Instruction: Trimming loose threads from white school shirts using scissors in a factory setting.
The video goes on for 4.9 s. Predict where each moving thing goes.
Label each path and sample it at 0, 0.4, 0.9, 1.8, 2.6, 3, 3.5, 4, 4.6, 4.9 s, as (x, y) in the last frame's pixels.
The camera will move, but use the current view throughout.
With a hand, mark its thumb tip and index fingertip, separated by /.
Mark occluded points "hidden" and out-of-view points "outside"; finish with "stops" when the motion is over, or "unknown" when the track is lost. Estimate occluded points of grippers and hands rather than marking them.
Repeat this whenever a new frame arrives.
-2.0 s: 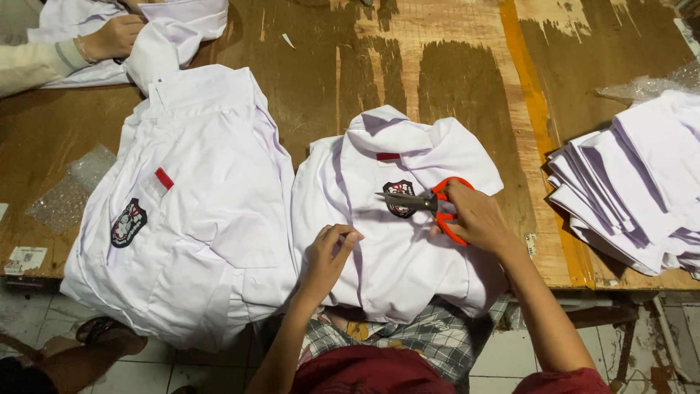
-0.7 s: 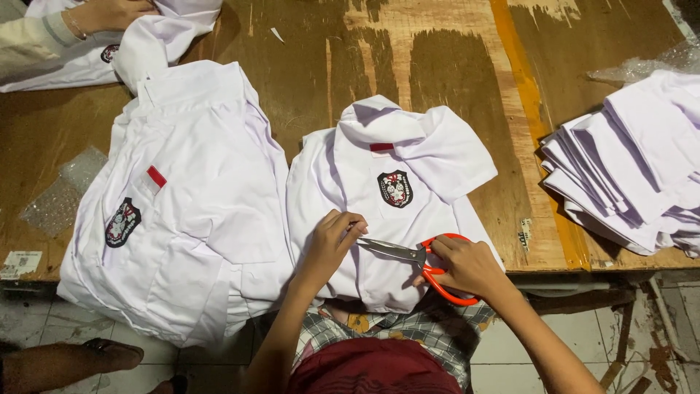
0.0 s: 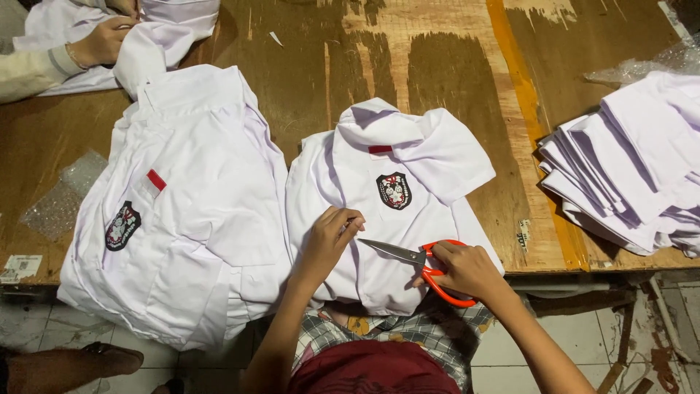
orange-handled scissors: (421, 258) (425, 247) (436, 247) (432, 242) (423, 218) (421, 207) (413, 208) stops
white school shirt with badge: (389, 210) (389, 210) (389, 210) (386, 207) (394, 189) stops
left hand: (361, 222)/(361, 225) (289, 144)/(292, 131) (285, 141)/(280, 151) (345, 155)/(333, 158) (351, 205)/(347, 207) (353, 221)/(349, 222) (350, 215)/(349, 216) (350, 214)/(350, 217) stops
right hand: (421, 281)/(441, 263) (424, 269)/(442, 253) (429, 266)/(450, 258) (424, 262)/(444, 253) (423, 246)/(443, 221) (422, 242)/(439, 208) (422, 231)/(439, 206) (421, 228)/(435, 203) (419, 224)/(434, 205) (421, 221)/(436, 203)

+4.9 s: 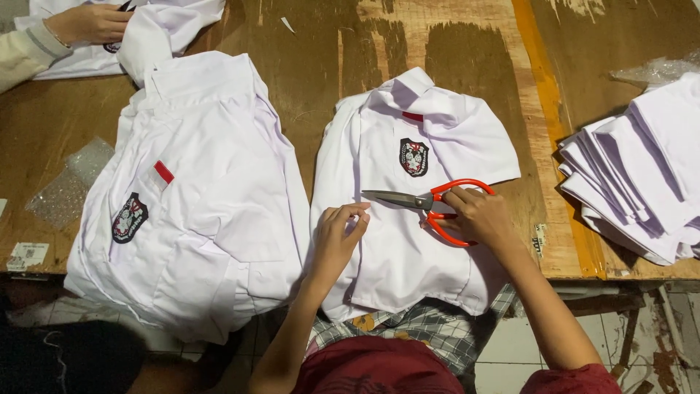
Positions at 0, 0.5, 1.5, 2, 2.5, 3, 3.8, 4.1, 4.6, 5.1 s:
orange-handled scissors: (425, 202) (439, 209) (430, 265) (428, 265) (429, 266) (430, 266) (439, 261) (445, 261) (443, 282) (441, 277)
left hand: (368, 216)/(366, 221) (364, 217)/(362, 223) (372, 229)/(368, 234) (371, 225)/(367, 230) (370, 227)/(370, 234) (366, 226)/(368, 233) (294, 138)/(297, 139) (345, 186)/(343, 186) (370, 272)/(370, 259) (363, 259)/(361, 262)
right hand: (435, 221)/(451, 203) (445, 232)/(460, 213) (433, 284)/(452, 263) (432, 288)/(448, 264) (431, 289)/(448, 267) (434, 286)/(451, 268) (440, 280)/(455, 262) (444, 280)/(461, 262) (432, 319)/(454, 282) (431, 310)/(459, 279)

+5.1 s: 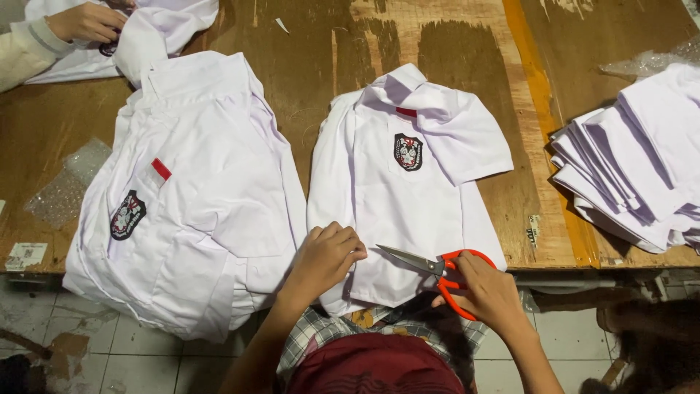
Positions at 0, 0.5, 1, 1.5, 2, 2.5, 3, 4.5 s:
orange-handled scissors: (437, 268) (440, 264) (447, 251) (452, 228) (456, 239) (474, 206) (480, 194) (435, 178)
white school shirt with badge: (405, 184) (405, 184) (403, 186) (409, 220) (410, 231) (409, 227) (401, 226) (382, 232)
left hand: (360, 251)/(358, 254) (340, 237)/(338, 251) (370, 252)/(365, 236) (396, 338)/(403, 326) (389, 259)/(391, 260) (413, 189)/(420, 176) (401, 198)/(409, 152) (376, 165)/(377, 163)
right hand: (428, 300)/(455, 269) (434, 293)/(454, 264) (447, 279)/(463, 256) (447, 254)/(476, 238) (454, 257)/(473, 241) (462, 221)/(481, 211) (472, 210)/(485, 202) (430, 199)/(446, 180)

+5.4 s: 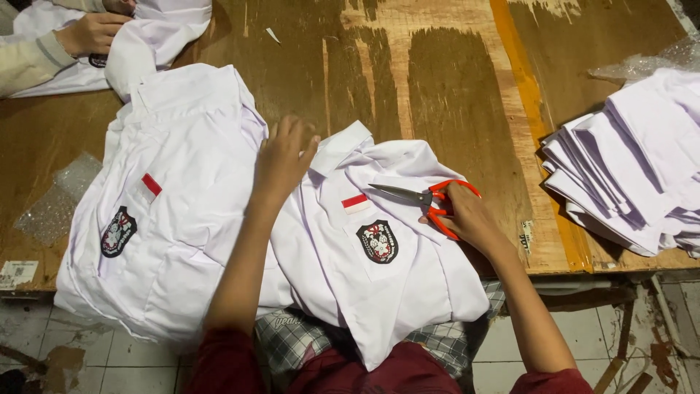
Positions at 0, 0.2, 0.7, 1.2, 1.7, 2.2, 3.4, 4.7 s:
orange-handled scissors: (425, 199) (427, 203) (421, 209) (429, 207) (438, 217) (441, 217) (416, 231) (432, 226)
left hand: (319, 140)/(310, 131) (324, 206)/(326, 197) (338, 230)/(338, 229) (332, 216)/(334, 220) (337, 212)/(346, 211) (338, 215)/(346, 215) (340, 216)/(351, 211) (302, 116)/(303, 104)
right hand: (425, 220)/(439, 196) (427, 224)/(442, 202) (422, 228)/(435, 208) (441, 228)/(447, 204) (441, 242)/(456, 219) (443, 243)/(442, 214) (426, 253)/(438, 229) (435, 247)/(452, 230)

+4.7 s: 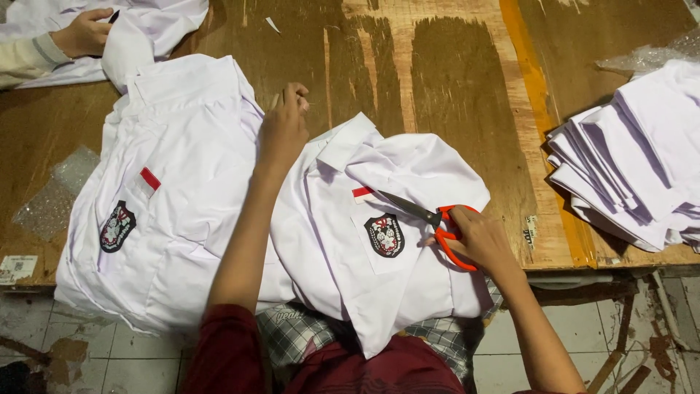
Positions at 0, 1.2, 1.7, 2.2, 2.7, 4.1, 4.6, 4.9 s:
orange-handled scissors: (434, 220) (442, 214) (445, 220) (414, 189) (431, 182) (481, 226) (457, 295) (450, 282)
left hand: (302, 109)/(303, 96) (351, 193)/(354, 177) (380, 209)/(377, 188) (401, 243)/(397, 213) (365, 235)/(378, 221) (413, 225)/(408, 223) (400, 222)/(414, 225) (398, 224)/(413, 224)
right hand: (437, 241)/(454, 225) (442, 232)/(460, 225) (444, 236)/(458, 226) (416, 212)/(427, 201) (425, 209)/(436, 200) (472, 266)/(490, 233) (514, 319)/(430, 322) (487, 292)/(443, 320)

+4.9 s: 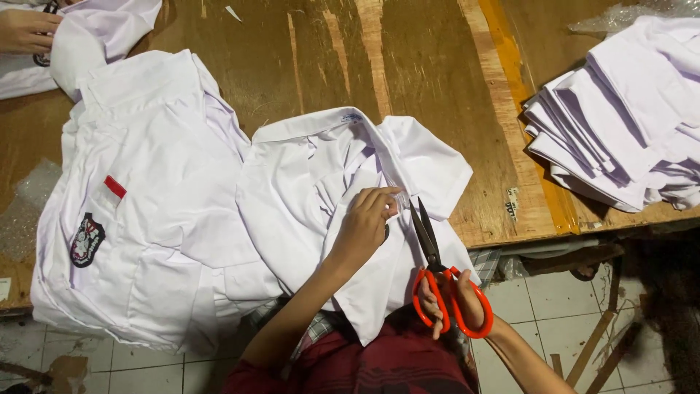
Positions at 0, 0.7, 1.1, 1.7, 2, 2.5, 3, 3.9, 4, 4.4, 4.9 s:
orange-handled scissors: (435, 265) (434, 258) (432, 251) (430, 251) (429, 252) (455, 241) (434, 242) (431, 241) (438, 238) (424, 260) (405, 287)
left hand: (379, 212)/(394, 210) (386, 209)/(400, 205) (392, 209)/(396, 208) (393, 209)/(395, 212) (393, 211)/(395, 213) (374, 200)/(371, 204) (375, 203)/(371, 208) (370, 195)/(371, 198) (355, 177)/(355, 182) (267, 78)/(276, 77) (331, 182)/(334, 181)
right hand: (471, 272)/(431, 303) (453, 254)/(435, 298) (450, 248)/(426, 285) (442, 246)/(425, 287) (441, 247)/(427, 287) (435, 295)/(462, 244) (436, 290)/(463, 249) (451, 271)/(467, 244) (451, 269)/(468, 243) (426, 285)/(439, 289) (437, 307)/(410, 334)

